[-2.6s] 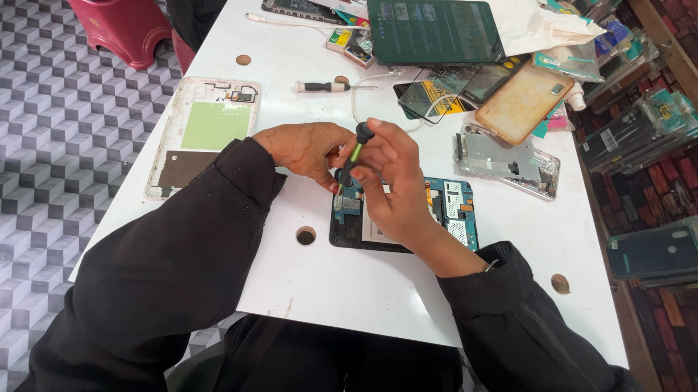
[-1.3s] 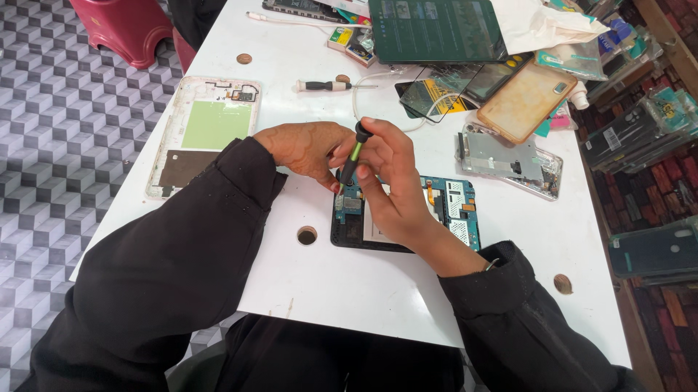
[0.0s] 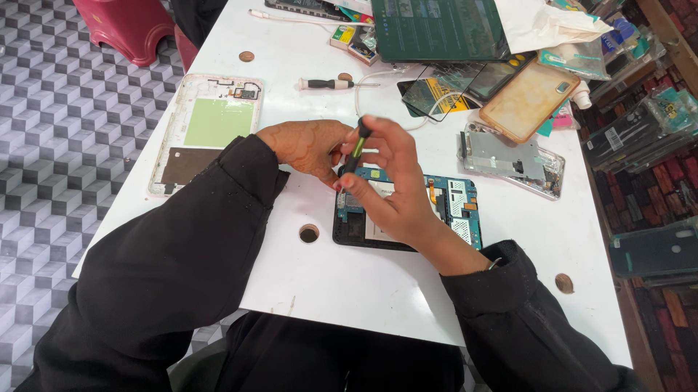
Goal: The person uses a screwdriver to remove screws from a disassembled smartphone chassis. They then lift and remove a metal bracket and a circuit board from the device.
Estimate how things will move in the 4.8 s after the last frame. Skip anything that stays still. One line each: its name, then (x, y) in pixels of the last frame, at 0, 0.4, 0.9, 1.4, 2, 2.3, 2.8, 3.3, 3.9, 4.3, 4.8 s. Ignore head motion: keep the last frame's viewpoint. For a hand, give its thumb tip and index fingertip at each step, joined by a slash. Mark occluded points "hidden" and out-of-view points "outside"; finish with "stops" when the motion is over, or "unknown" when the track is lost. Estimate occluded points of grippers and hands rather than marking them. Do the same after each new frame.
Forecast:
green and black screwdriver: (356, 150) (360, 153) (364, 156) (384, 147) (391, 140) (396, 129) (369, 141) (368, 146) (365, 147) (367, 146) (372, 147)
left hand: (337, 194)/(342, 164) (341, 195)/(341, 166) (339, 195)/(358, 159) (332, 190)/(350, 172) (346, 179)/(351, 176) (315, 119)/(325, 120) (327, 142)/(335, 135) (308, 123)/(309, 119) (282, 119)/(291, 123) (296, 137)/(299, 130) (341, 141)/(343, 136)
right hand: (347, 180)/(368, 122) (362, 168)/(373, 119) (364, 168)/(379, 119) (378, 155)/(413, 119) (383, 150)/(427, 113) (387, 140)/(433, 103) (356, 159)/(385, 111) (356, 160)/(379, 115) (353, 170)/(376, 112) (354, 167)/(377, 109) (358, 166)/(387, 109)

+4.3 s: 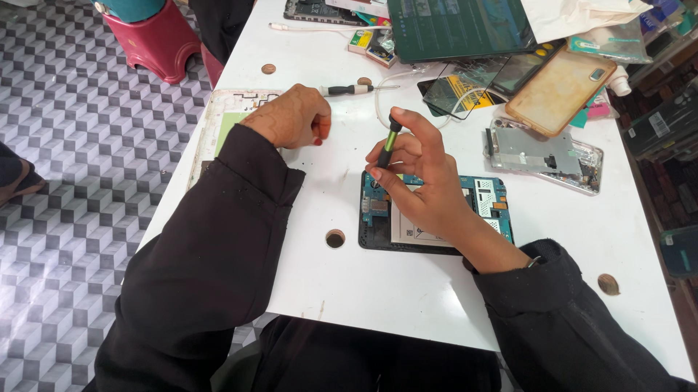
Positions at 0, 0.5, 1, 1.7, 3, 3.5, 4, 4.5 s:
green and black screwdriver: (387, 149) (392, 150) (384, 161) (383, 160) (381, 164) (384, 166) (392, 160) (412, 143)
left hand: (316, 144)/(319, 137) (361, 145)/(363, 140) (361, 198)/(347, 179) (363, 197)/(354, 182) (362, 200)/(354, 185) (362, 202)/(355, 185) (357, 219)/(367, 203) (352, 175)/(353, 164)
right hand: (375, 171)/(395, 112) (379, 170)/(405, 111) (373, 185)/(394, 121) (372, 186)/(392, 122) (371, 190)/(390, 128) (373, 189)/(394, 128) (378, 184)/(407, 123) (396, 164)/(435, 108)

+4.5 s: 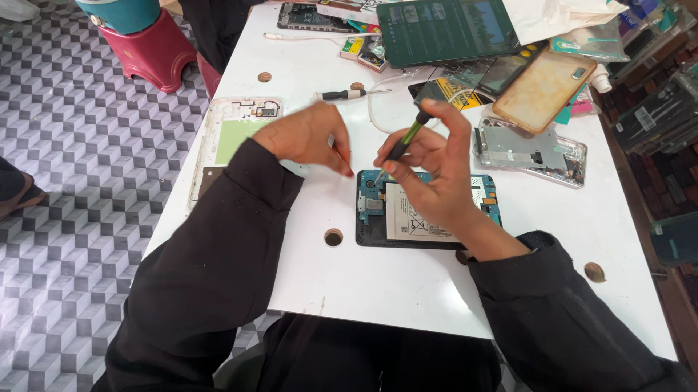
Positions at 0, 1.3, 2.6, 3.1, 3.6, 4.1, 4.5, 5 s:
green and black screwdriver: (404, 143) (543, 108) (525, 141) (516, 143) (505, 149) (503, 149) (501, 150) (504, 145)
open phone chassis with battery: (429, 210) (429, 210) (433, 217) (406, 216) stops
left hand: (348, 175)/(349, 166) (327, 155)/(323, 141) (433, 255)/(453, 206) (420, 268)/(446, 199) (423, 262)/(447, 197) stops
right hand: (389, 163)/(423, 109) (525, 117)/(561, 71) (527, 99)/(547, 91) (532, 101)/(532, 94) (499, 111)/(516, 107) (494, 114)/(512, 107) (491, 116)/(511, 108) (504, 102)/(517, 103)

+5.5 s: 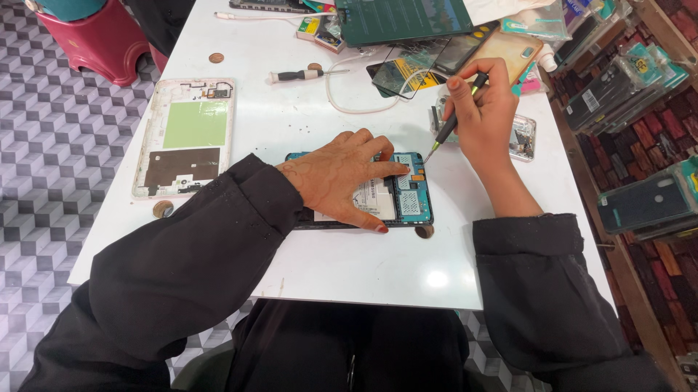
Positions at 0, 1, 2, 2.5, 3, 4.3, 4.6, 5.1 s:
green and black screwdriver: (453, 120) (442, 115) (442, 114) (456, 104) (446, 141) (434, 142) (422, 144) (430, 149)
left hand: (380, 234)/(402, 173) (409, 207)/(414, 169) (406, 209)/(416, 171) (405, 207)/(416, 170) (405, 207)/(411, 170) (397, 170)/(401, 158) (396, 162)/(406, 159) (388, 146)/(400, 149)
right hand: (450, 76)/(463, 78) (458, 85)/(455, 70) (457, 95)/(462, 72) (460, 101)/(469, 53) (429, 175)/(415, 119) (423, 158)/(431, 135) (409, 161)/(420, 137) (420, 149)/(412, 119)

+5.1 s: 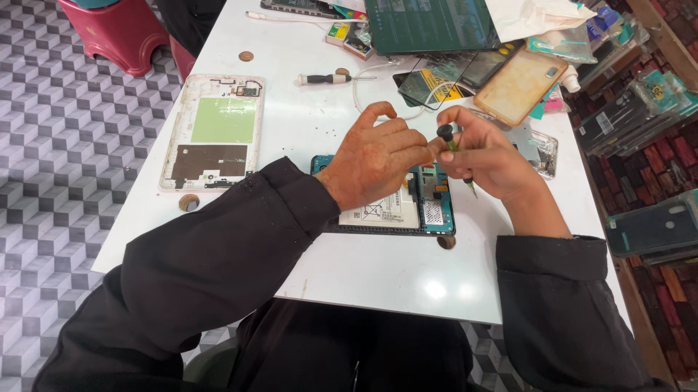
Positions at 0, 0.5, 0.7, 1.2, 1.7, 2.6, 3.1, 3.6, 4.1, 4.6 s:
green and black screwdriver: (457, 159) (475, 116) (466, 117) (461, 112) stops
left hand: (418, 154)/(431, 157) (322, 102)/(327, 110) (317, 106)/(323, 113) (325, 104)/(323, 105) (335, 124)/(297, 83) (335, 104)/(300, 104) (329, 107)/(302, 106) (317, 96)/(301, 104) (318, 101)/(300, 111) (321, 103)/(296, 110)
right hand: (447, 158)/(441, 127) (492, 84)/(509, 74) (472, 93)/(499, 85) (457, 134)/(484, 71) (454, 133)/(483, 70) stops

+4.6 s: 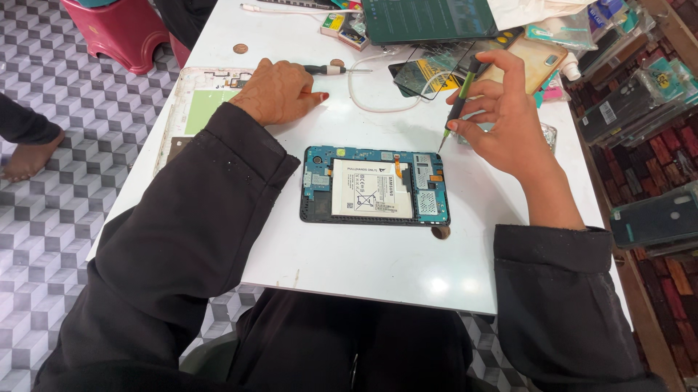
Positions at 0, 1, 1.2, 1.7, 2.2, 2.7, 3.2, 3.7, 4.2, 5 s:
green and black screwdriver: (459, 103) (460, 104) (468, 98) (477, 107) (468, 116) (468, 116) (484, 102) (491, 96) (493, 93) (473, 98)
open phone chassis with battery: (374, 186) (374, 186) (374, 186) (381, 177) (378, 163) stops
left hand: (324, 97)/(299, 104) (314, 91)/(306, 96) (328, 87)/(314, 91) (416, 222)/(436, 182) (414, 198)/(431, 168) (413, 199)/(433, 171) (411, 197)/(442, 175) (434, 188)/(438, 185) (435, 183)/(442, 171) (320, 90)/(314, 89)
right hand: (452, 126)/(481, 60) (452, 126)/(483, 60) (459, 118)/(500, 52) (469, 126)/(503, 55) (462, 139)/(487, 67) (463, 139)/(486, 68) (477, 124)/(514, 53) (483, 117)/(530, 46) (483, 110)/(531, 48) (460, 119)/(499, 56)

